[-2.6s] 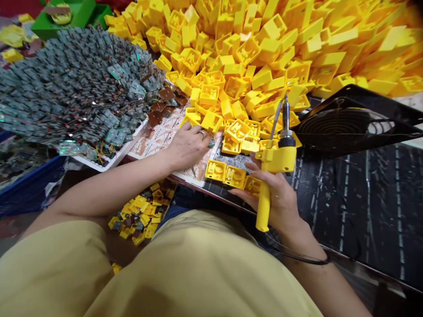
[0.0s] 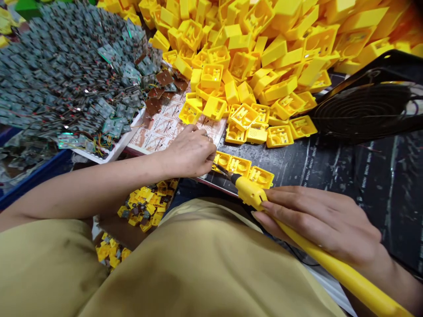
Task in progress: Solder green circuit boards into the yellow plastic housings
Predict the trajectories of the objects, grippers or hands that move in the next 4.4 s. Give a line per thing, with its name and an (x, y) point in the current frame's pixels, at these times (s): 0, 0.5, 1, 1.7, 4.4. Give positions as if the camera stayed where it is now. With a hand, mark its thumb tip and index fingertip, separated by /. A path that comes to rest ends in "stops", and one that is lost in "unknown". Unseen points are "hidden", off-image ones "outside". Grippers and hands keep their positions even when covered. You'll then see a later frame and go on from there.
yellow soldering gun: (252, 194) (273, 194) (277, 188) (281, 180) hidden
left hand: (208, 160)/(204, 162) (209, 160)/(204, 162) (204, 158)/(204, 161) (208, 155)/(207, 158) (207, 122)/(209, 102)
right hand: (259, 210)/(264, 211) (274, 216)/(281, 210) unknown

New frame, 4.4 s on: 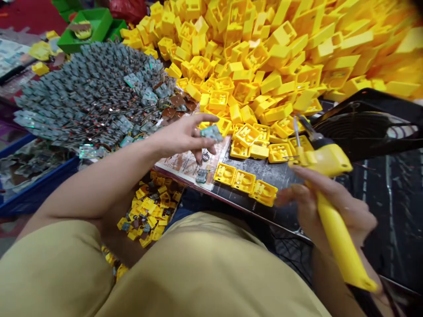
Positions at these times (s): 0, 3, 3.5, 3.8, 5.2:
yellow soldering gun: hidden (308, 212) (284, 206) (297, 206) (310, 214)
left hand: (216, 139)/(217, 122) (237, 171)/(231, 171) (238, 169)/(229, 169) (239, 168)/(229, 169) (235, 175)/(227, 178)

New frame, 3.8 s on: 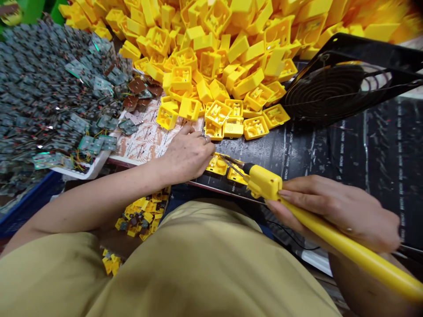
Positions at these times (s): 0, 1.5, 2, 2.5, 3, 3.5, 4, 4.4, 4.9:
yellow soldering gun: (265, 183) (277, 189) (297, 175) (316, 162) (276, 154) (277, 145) (275, 148) (231, 149) (240, 152)
yellow plastic housing: hidden hidden (199, 158) (184, 163) hidden hidden hidden hidden hidden
yellow plastic housing: (218, 165) (218, 165) (218, 165) (198, 159) hidden hidden hidden hidden hidden
yellow plastic housing: (239, 173) (239, 173) (239, 173) (239, 173) (239, 173) (238, 164) (234, 169) (223, 173) (233, 177)
yellow plastic housing: (213, 131) (213, 131) (213, 131) (213, 131) (213, 131) (205, 160) (212, 167) (207, 168) (221, 171)
yellow plastic housing: (167, 118) (167, 118) (167, 118) (167, 118) (167, 118) (167, 118) (167, 118) (167, 126) (191, 159)
left hand: (212, 153)/(204, 155) (209, 160)/(203, 164) (214, 158)/(222, 146) (195, 170)/(214, 140) (166, 181)/(177, 159) (211, 162)/(195, 157) (210, 178)/(215, 154) (179, 134)/(174, 115) (181, 165)/(196, 154)
right hand: (275, 203)/(283, 202) (284, 207)/(287, 206) unknown

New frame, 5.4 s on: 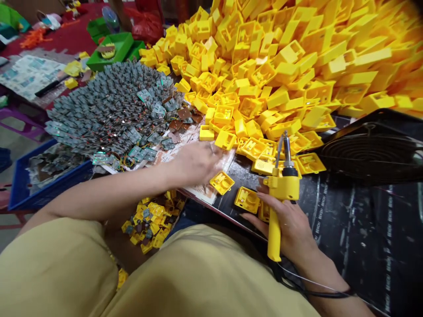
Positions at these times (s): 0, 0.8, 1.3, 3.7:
yellow soldering gun: (281, 189) (286, 183) (288, 183) hidden
yellow plastic housing: (265, 210) (267, 206) (267, 207) (279, 211)
yellow plastic housing: (247, 200) (248, 199) (248, 199) (256, 201)
bunch of green circuit boards: hidden (162, 49) (199, 134) hidden
left hand: (214, 164)/(214, 151) (176, 41)/(170, 46) (200, 136)/(207, 128) (225, 187)/(221, 189)
right hand: (248, 211)/(257, 195) (255, 202)/(261, 190) (255, 202)/(262, 191) unknown

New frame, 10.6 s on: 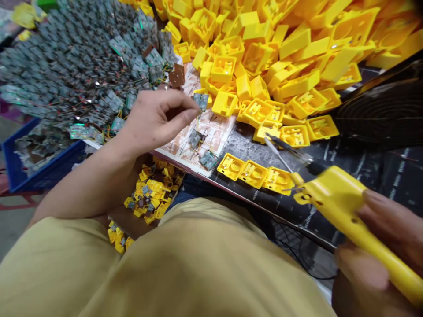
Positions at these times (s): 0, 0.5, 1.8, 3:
yellow soldering gun: (312, 180) (322, 165) (303, 201) hidden
yellow plastic housing: (279, 180) (269, 180) (285, 171) (285, 171)
yellow plastic housing: (231, 166) (231, 166) (234, 154) (229, 146)
left hand: (195, 117)/(196, 121) (188, 130)/(186, 132) (240, 154)/(236, 155) (227, 125)/(226, 128)

